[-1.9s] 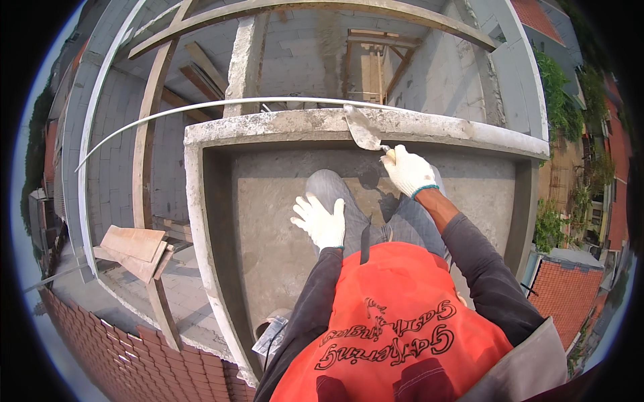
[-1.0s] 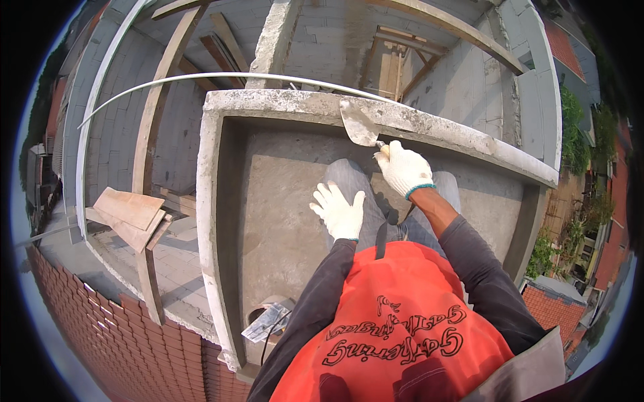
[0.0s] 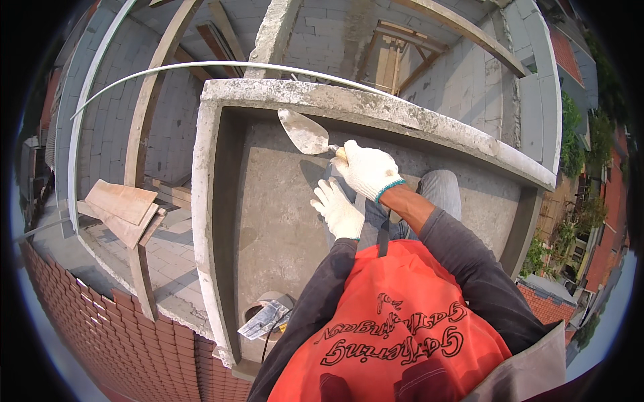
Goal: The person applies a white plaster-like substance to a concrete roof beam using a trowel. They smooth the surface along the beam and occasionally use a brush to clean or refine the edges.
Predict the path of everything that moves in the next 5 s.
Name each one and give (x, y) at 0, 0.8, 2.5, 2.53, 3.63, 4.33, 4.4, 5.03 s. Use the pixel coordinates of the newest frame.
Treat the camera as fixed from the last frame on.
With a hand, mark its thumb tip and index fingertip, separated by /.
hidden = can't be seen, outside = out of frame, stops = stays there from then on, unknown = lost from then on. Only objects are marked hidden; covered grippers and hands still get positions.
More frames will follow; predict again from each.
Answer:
metal trowel with wooden handle: (309, 137) (345, 136) (433, 150) (423, 158) (444, 140) (457, 148) (436, 159) (446, 157)
right hand: (339, 162)/(354, 156) (368, 165)/(382, 163) (451, 179)/(458, 178) (450, 180)/(457, 179) (452, 168)/(459, 171) (472, 179)/(477, 183) (459, 188)/(467, 189) (471, 182)/(476, 185)

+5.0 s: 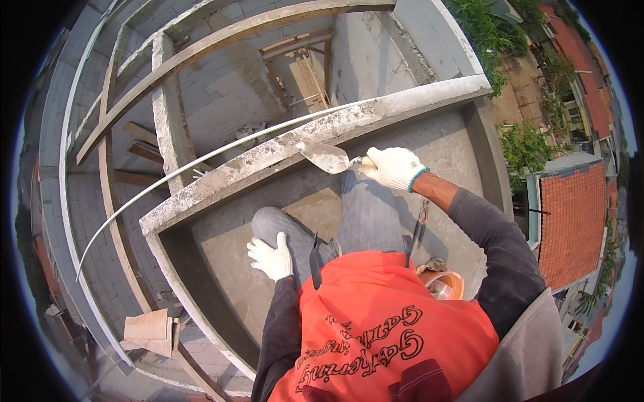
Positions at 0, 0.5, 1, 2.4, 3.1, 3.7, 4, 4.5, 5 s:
metal trowel with wooden handle: (330, 159) (344, 158) (396, 117) (496, 111) (497, 105) (493, 106) (490, 106) (483, 101) (509, 115)
left hand: (280, 234)/(251, 240) (281, 234)/(251, 240) (279, 233)/(249, 239) (233, 236)/(215, 251) (236, 219)/(212, 224) (228, 214)/(203, 216) (221, 227)/(202, 230) stops
right hand: (369, 164)/(382, 158) (377, 171)/(390, 166) (410, 138)/(422, 140) (485, 125)/(485, 131) (486, 120)/(489, 123) (484, 121)/(485, 124) (479, 120)/(479, 123) (480, 119)/(481, 122) (489, 123)/(489, 127)

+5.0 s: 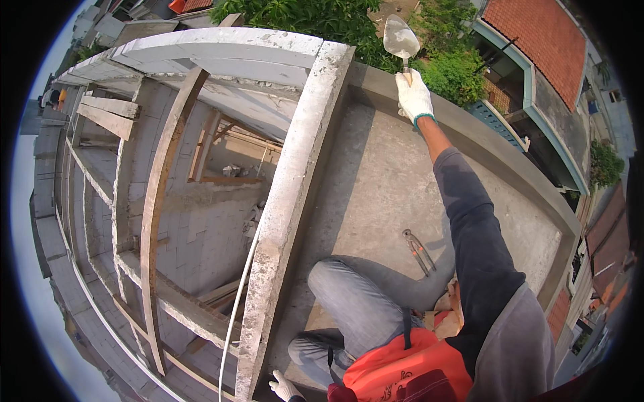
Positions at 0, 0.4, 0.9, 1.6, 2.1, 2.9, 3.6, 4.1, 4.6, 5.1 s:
metal trowel with wooden handle: (401, 42) (363, 66) (389, 44) (345, 90) (365, 74) (388, 56) (367, 66) (373, 68) (373, 88) (336, 132)
left hand: (279, 371)/(275, 378) (274, 370)/(271, 380) (278, 374)/(274, 382) (280, 374)/(273, 380) (281, 376)/(274, 380) (278, 379)/(273, 387) (282, 383)/(276, 383) (291, 381)/(275, 383) (277, 376)/(276, 387) (277, 381)/(279, 388)
right hand: (391, 81)/(396, 79) (380, 90)/(387, 82) (381, 84)/(388, 79) (370, 116)/(376, 104) (379, 109)/(384, 101) (380, 90)/(387, 87) (374, 100)/(381, 95) (376, 107)/(383, 99) (374, 133)/(382, 120) (361, 155)/(366, 138)

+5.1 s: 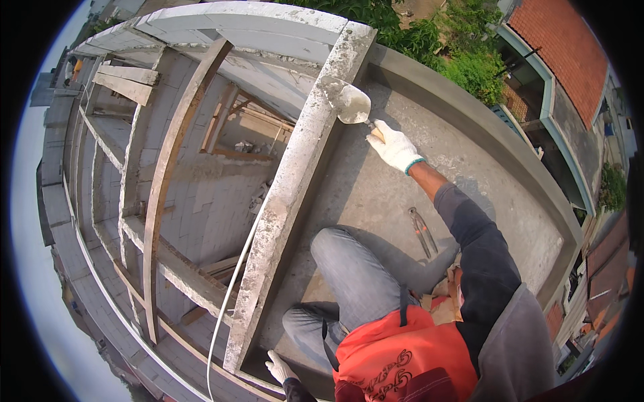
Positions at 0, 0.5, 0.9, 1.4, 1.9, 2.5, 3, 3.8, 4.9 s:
metal trowel with wooden handle: (351, 106) (376, 81) (337, 134) (352, 123) (319, 181) (312, 195) (331, 144) (320, 168) (311, 216)
left hand: (268, 352)/(269, 362) (274, 358)/(274, 367) (276, 358)/(277, 367) (281, 363)/(284, 370) (295, 369)/(303, 373) (298, 368)/(308, 367) (297, 370)/(309, 367) (296, 364)/(305, 359) (317, 380)/(326, 375)
right hand: (373, 129)/(379, 115) (375, 128)/(384, 114) (363, 158)/(368, 141) (358, 172)/(366, 155) (345, 202)/(351, 182) (344, 214)/(349, 193) (342, 195)/(349, 176) (328, 209)/(336, 194) (322, 247)/(331, 234)

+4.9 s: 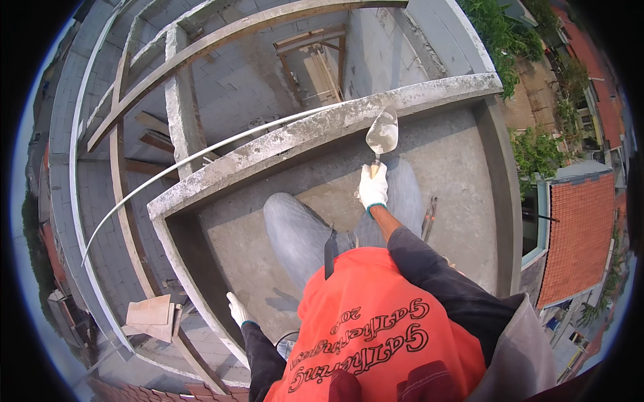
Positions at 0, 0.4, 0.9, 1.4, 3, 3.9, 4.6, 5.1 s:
metal trowel with wooden handle: (382, 136) (362, 135) (346, 140) (349, 132) (301, 135) (273, 173) (227, 197) (263, 148)
left hand: (226, 291)/(233, 295) (232, 288)/(240, 293) (235, 283)/(237, 290) (238, 285)/(240, 290) (259, 289)/(262, 298) (253, 275)/(252, 273) (249, 298)/(246, 299) (262, 288)/(270, 295)
right hand: (369, 163)/(378, 162) (364, 165)/(375, 159) (342, 171)/(355, 164) (328, 169)/(339, 164) (304, 166)/(310, 171) (289, 193)/(297, 191) (250, 213)/(260, 210) (280, 181)/(290, 170)

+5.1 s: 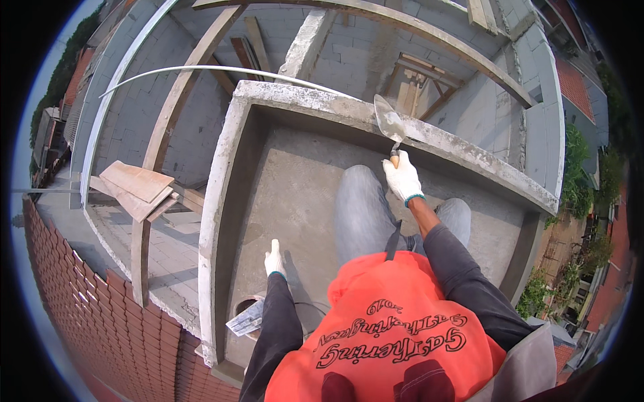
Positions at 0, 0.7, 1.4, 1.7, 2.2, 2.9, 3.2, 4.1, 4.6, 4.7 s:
metal trowel with wooden handle: (390, 124) (316, 136) (293, 137) (285, 140) (313, 128) (337, 131) (346, 132) (383, 135) (384, 147) (398, 150)
left hand: (273, 239)/(269, 251) (292, 250)/(289, 263) (274, 232)/(287, 246) (272, 233)/(286, 244) (271, 230)/(286, 240) (273, 228)/(286, 241) (270, 229)/(284, 243) (268, 228)/(280, 247) (264, 227)/(272, 252) (255, 230)/(264, 259)
right hand: (386, 159)/(394, 157) (320, 169)/(329, 168) (311, 163)/(324, 160) (304, 164)/(316, 162) (318, 159)/(330, 162) (332, 162)/(344, 165) (338, 163)/(348, 169) (367, 165)/(374, 174) (391, 176)/(397, 184) (394, 179)/(401, 185)

